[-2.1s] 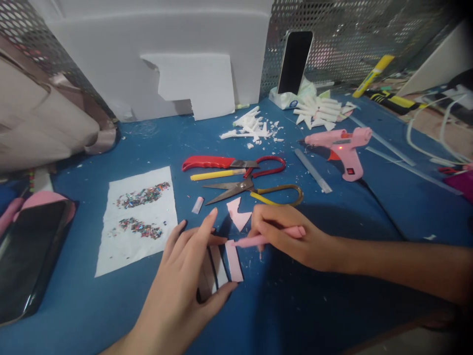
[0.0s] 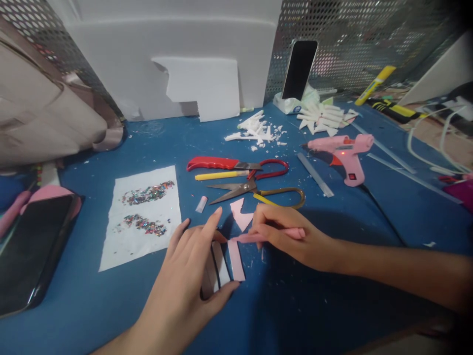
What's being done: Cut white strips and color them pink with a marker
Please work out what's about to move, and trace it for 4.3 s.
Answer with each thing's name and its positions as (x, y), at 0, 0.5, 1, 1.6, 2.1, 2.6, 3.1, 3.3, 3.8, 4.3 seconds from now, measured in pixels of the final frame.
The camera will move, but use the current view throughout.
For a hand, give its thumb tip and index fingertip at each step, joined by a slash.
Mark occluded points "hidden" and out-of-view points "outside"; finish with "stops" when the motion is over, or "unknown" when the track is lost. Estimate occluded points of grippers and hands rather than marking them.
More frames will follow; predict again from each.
pink marker: (268, 237) (268, 236) (268, 237) (277, 253) (274, 245) (273, 244) (273, 250) (267, 247) (268, 251) (269, 253)
right hand: (258, 226)/(268, 241) (257, 230)/(266, 243) (256, 231)/(266, 244) (258, 238)/(271, 257) (258, 237)/(269, 254) (257, 234)/(269, 253) (256, 246)/(268, 258) (255, 245)/(264, 255) (256, 248)/(263, 257) (256, 251)/(262, 262)

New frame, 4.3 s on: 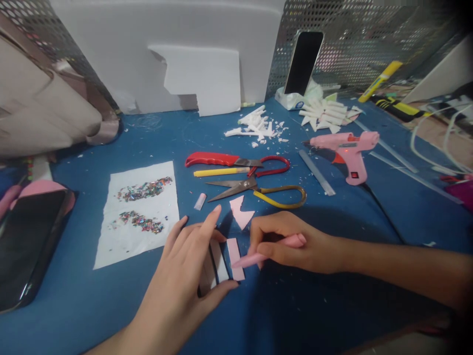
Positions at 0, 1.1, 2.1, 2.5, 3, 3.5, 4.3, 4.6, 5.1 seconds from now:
pink marker: (269, 252) (276, 261) (272, 259) (276, 254) (279, 254) (275, 247) (274, 239) (276, 243) (276, 251)
right hand: (256, 250)/(262, 261) (256, 256)/(269, 268) (257, 259)/(265, 270) (257, 245)/(267, 262) (260, 238)/(271, 263) (257, 233)/(266, 252) (260, 225)/(264, 247) (259, 228)/(264, 250) (257, 243)/(269, 256)

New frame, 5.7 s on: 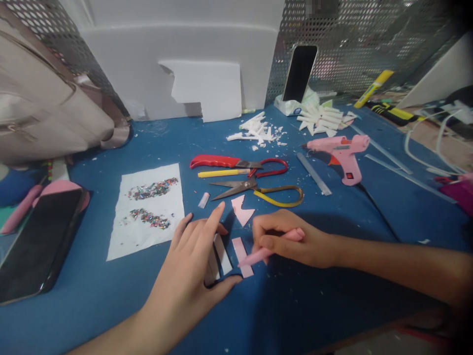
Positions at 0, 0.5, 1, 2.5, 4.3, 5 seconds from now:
pink marker: (271, 248) (275, 238) (283, 252) (282, 259) (265, 239) (270, 252)
pink-colored strip: (242, 256) (243, 257) (236, 238) stops
white strip with pale pink tint: (223, 254) (223, 254) (223, 254) (223, 254) (233, 266) (233, 266)
left hand: (231, 270)/(223, 210) (236, 275)/(226, 210) (235, 269)/(229, 212) (230, 268)/(223, 214) (217, 295)/(234, 291) (219, 296)/(235, 293)
right hand: (255, 240)/(265, 252) (261, 223)/(270, 244) (264, 240)/(274, 261) (265, 249)/(272, 268) (254, 237)/(264, 248) (257, 246)/(272, 256)

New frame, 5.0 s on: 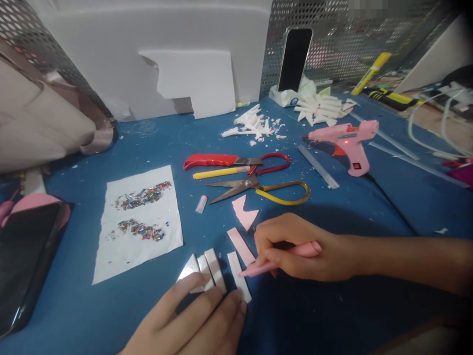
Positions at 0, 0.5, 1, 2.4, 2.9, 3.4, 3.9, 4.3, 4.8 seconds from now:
pink marker: (281, 260) (286, 272) (287, 272) (287, 272) (276, 245) (278, 248) (285, 266) (282, 249) (280, 250)
left hand: (226, 319)/(244, 311) (218, 320)/(239, 305) (231, 339)/(239, 305) (233, 344)/(238, 306) (235, 345)/(238, 304) (234, 347)/(237, 306) (235, 345)/(238, 307) (234, 340)/(237, 304) (241, 344)/(240, 301)
right hand: (266, 255)/(284, 265) (273, 265)/(288, 275) (272, 269)/(287, 281) (269, 266)/(290, 277) (262, 235)/(277, 252) (264, 239)/(280, 254) (269, 256)/(285, 273) (268, 236)/(279, 259) (264, 235)/(280, 255)

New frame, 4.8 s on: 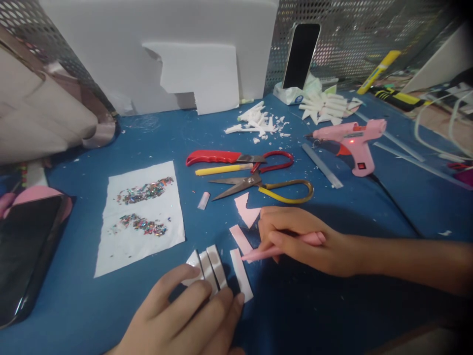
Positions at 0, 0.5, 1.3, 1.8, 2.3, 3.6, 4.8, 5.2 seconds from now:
pink marker: (284, 248) (287, 251) (280, 245) (284, 259) (289, 272) (291, 272) (284, 264) (287, 273)
left hand: (244, 340)/(242, 298) (241, 343)/(241, 301) (240, 342)/(240, 302) (239, 341)/(241, 304) (240, 337)/(240, 301) (239, 342)/(239, 304) (242, 339)/(242, 301) (240, 346)/(242, 308)
right hand: (268, 233)/(283, 252) (271, 238)/(286, 261) (267, 239)/(284, 254) (268, 249)/(285, 266) (274, 266)/(286, 281) (276, 263)/(288, 281) (268, 256)/(278, 270) (272, 266)/(281, 280)

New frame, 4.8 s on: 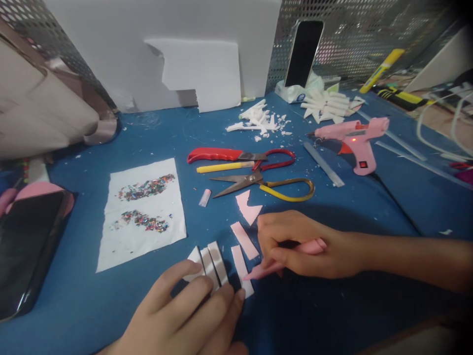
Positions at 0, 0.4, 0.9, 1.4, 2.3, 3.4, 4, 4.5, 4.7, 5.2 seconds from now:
pink marker: (285, 260) (288, 270) (277, 240) (275, 241) (280, 241) (286, 249) (279, 249) (281, 251) (286, 256) (286, 255)
right hand: (269, 253)/(279, 267) (274, 262)/(282, 276) (262, 242)/(268, 247) (261, 241)/(271, 249) (267, 230)/(277, 248) (267, 236)/(276, 256) (265, 255)/(268, 258) (266, 259)/(269, 263) (267, 257)/(273, 266) (270, 253)/(277, 267)

